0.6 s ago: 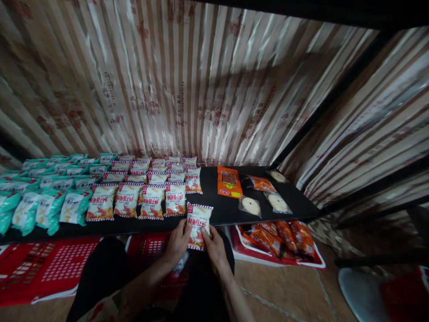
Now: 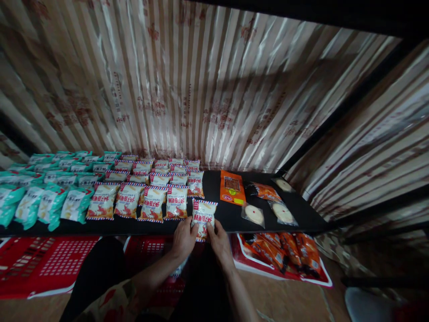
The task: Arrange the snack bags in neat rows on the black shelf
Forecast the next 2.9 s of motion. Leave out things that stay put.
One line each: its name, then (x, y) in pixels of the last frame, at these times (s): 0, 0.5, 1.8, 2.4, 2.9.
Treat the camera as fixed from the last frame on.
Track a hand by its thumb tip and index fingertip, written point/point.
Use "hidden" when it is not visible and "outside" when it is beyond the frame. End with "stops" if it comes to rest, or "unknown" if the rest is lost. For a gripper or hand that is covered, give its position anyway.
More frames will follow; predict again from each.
white and red snack bag with striped edges: (203, 219) (205, 210) (196, 198) stops
right hand: (208, 222)/(206, 218) (210, 213)/(210, 210) (202, 200)/(203, 197) stops

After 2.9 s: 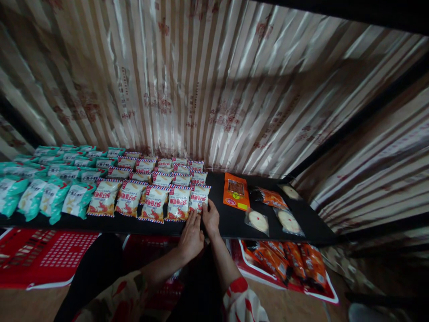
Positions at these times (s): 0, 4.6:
left hand: (199, 233)/(200, 215) (144, 273)/(147, 265)
right hand: (205, 203)/(206, 199) (164, 255)/(165, 258)

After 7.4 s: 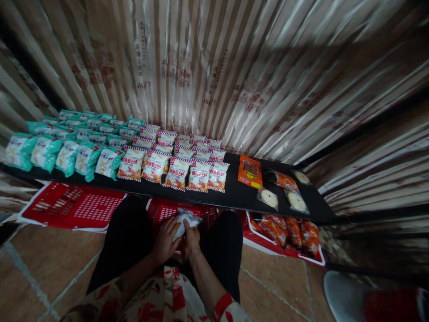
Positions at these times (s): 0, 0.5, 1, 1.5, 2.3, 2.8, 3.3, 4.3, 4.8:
white and red snack bag with striped edges: (180, 226) (180, 229) (179, 231) (178, 231) (177, 230) (178, 225) (181, 223) (199, 221) (208, 214)

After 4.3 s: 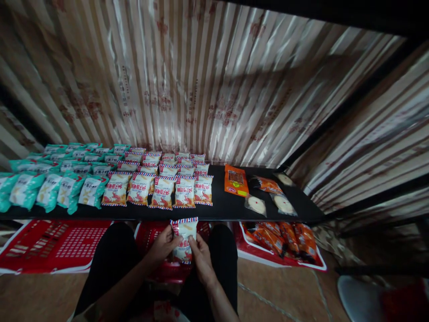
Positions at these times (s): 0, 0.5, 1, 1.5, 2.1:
white and red snack bag with striped edges: (184, 240) (193, 231) (190, 225) (186, 220) (191, 213)
left hand: (183, 238)/(182, 228) (194, 238)/(192, 225) (189, 237)/(188, 220) (183, 231)/(181, 215) (184, 226)/(183, 215)
right hand: (191, 238)/(187, 233) (200, 230)/(196, 224) (197, 223)/(192, 219) (189, 232)/(191, 216) (193, 227)/(197, 213)

